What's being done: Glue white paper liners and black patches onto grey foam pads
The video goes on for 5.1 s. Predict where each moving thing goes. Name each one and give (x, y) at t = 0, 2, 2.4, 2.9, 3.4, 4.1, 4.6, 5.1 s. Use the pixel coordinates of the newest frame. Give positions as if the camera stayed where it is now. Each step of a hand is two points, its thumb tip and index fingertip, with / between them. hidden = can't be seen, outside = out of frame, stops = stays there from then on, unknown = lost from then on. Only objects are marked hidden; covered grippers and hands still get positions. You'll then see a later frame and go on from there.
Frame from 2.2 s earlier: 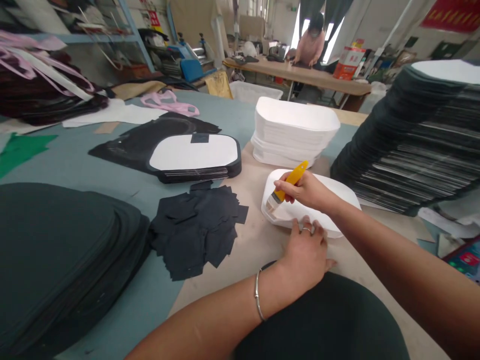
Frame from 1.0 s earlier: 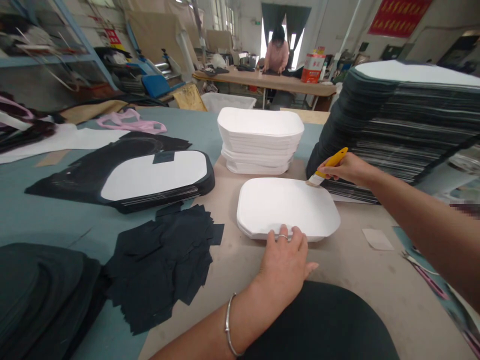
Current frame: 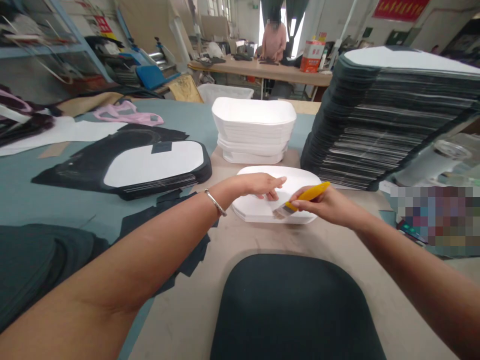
yellow glue brush: (304, 198) (304, 180) (295, 195) (380, 215) (429, 330) (411, 339) (404, 331) (411, 335)
white paper liner: (276, 191) (258, 176) (244, 122) (301, 145) (304, 331) (302, 333) (296, 330) (301, 329)
left hand: (291, 182)/(282, 199) (241, 150)/(244, 142) (189, 58)/(207, 14) (230, 109)/(272, 85) (231, 303)/(214, 317) (237, 314)/(224, 335) (238, 314)/(223, 327) (236, 315)/(223, 320)
right hand: (293, 205)/(291, 207) (286, 197)/(291, 191) (277, 202)/(283, 198) (348, 217)/(357, 206) (389, 335)/(401, 333) (376, 340)/(386, 340) (374, 334)/(383, 337) (381, 338)/(387, 335)

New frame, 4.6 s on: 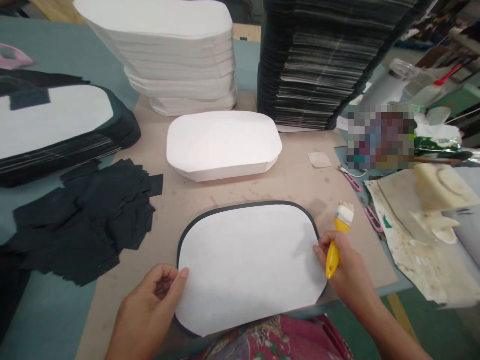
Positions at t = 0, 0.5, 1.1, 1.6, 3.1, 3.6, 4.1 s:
yellow glue brush: (338, 240) (342, 241) (343, 239) (339, 238) hidden hidden (266, 239)
white paper liner: (251, 266) (257, 269) (261, 274) (248, 271) stops
left hand: (190, 271)/(179, 285) (191, 272)/(181, 279) (190, 274)/(184, 283) (247, 266)/(242, 235) (241, 265)/(241, 243) (64, 272)/(74, 268) (61, 283)/(79, 280)

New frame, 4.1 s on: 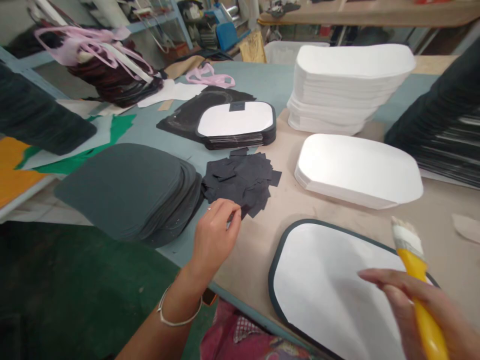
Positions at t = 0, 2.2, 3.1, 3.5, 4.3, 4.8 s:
yellow glue brush: (416, 280) (406, 260) (228, 196) (476, 294) outside outside
dark grey foam pad: (120, 187) (113, 181) (145, 206) (322, 277) (367, 294) (360, 269)
small black patch: (234, 212) (360, 256) (360, 256) hidden hidden hidden
left hand: (238, 213)/(242, 216) (143, 204)/(145, 206) (222, 274)/(223, 280) (250, 229)/(250, 230) (294, 246)/(279, 251) (282, 245)/(274, 227)
right hand: (373, 292)/(372, 278) (348, 276)/(362, 269) (215, 214)/(212, 198) (421, 285)/(445, 290) (449, 326)/(468, 336) (464, 338)/outside

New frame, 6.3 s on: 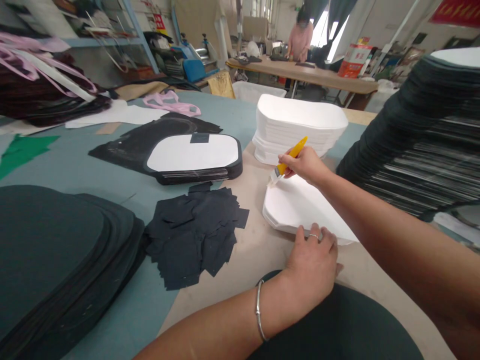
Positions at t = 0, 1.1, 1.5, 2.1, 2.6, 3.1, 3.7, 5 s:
yellow glue brush: (289, 160) (399, 202) (319, 209) (414, 184) (465, 249) (406, 193) (374, 197) (455, 264)
white paper liner: (309, 205) (309, 205) (309, 205) (309, 205) (317, 199) (331, 204) (320, 203) (420, 142)
left hand: (341, 262)/(334, 238) (349, 232)/(330, 226) (331, 174)/(317, 202) (319, 231)/(319, 219) (319, 217)/(315, 219) (344, 182)/(330, 198) (318, 185)/(311, 187) unknown
right hand: (279, 158)/(281, 164) (389, 200)/(397, 214) (306, 216)/(304, 216) (399, 182)/(393, 183) (443, 243)/(420, 236) (389, 188)/(383, 191) (350, 195)/(355, 197) (405, 246)/(403, 242)

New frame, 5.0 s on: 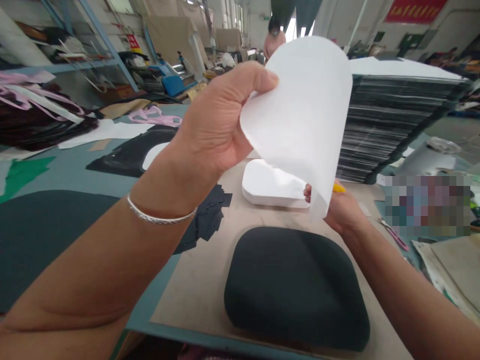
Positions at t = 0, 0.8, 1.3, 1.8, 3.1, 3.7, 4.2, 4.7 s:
yellow glue brush: (338, 187) (385, 286) (382, 282) (377, 279) (383, 278) (376, 278) (360, 261) (328, 254)
white paper liner: (301, 120) (295, 280) (290, 278) (286, 278) (298, 277) (293, 280) stops
left hand: (259, 86)/(289, 66) (242, 265)/(234, 280) (245, 267)/(235, 280) (239, 265)/(229, 275) (245, 267)/(237, 274) (244, 261)/(237, 254) (287, 280)/(289, 250) (286, 277)/(288, 248)
right hand: (313, 183)/(318, 184) (357, 290)/(366, 290) (355, 284)/(363, 287) (358, 285)/(361, 283) (359, 290)/(366, 282) (357, 285)/(359, 283) (336, 274)/(337, 273) (318, 258)/(311, 246)

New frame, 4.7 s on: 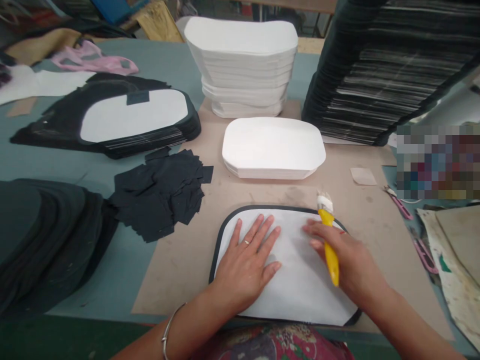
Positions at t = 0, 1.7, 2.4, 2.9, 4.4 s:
yellow glue brush: (329, 240) (337, 255) (333, 250) (315, 210) outside
small black patch: hidden (162, 229) (291, 249) (287, 221) (283, 216)
left hand: (277, 261)/(281, 231) (143, 232)/(151, 230) (282, 246)/(275, 257) (278, 222)/(273, 230) (212, 242)/(204, 234)
right hand: (315, 245)/(309, 231) (316, 261)/(310, 250) (307, 256)/(317, 259) (302, 223)/(301, 220) (409, 293)/(398, 273)

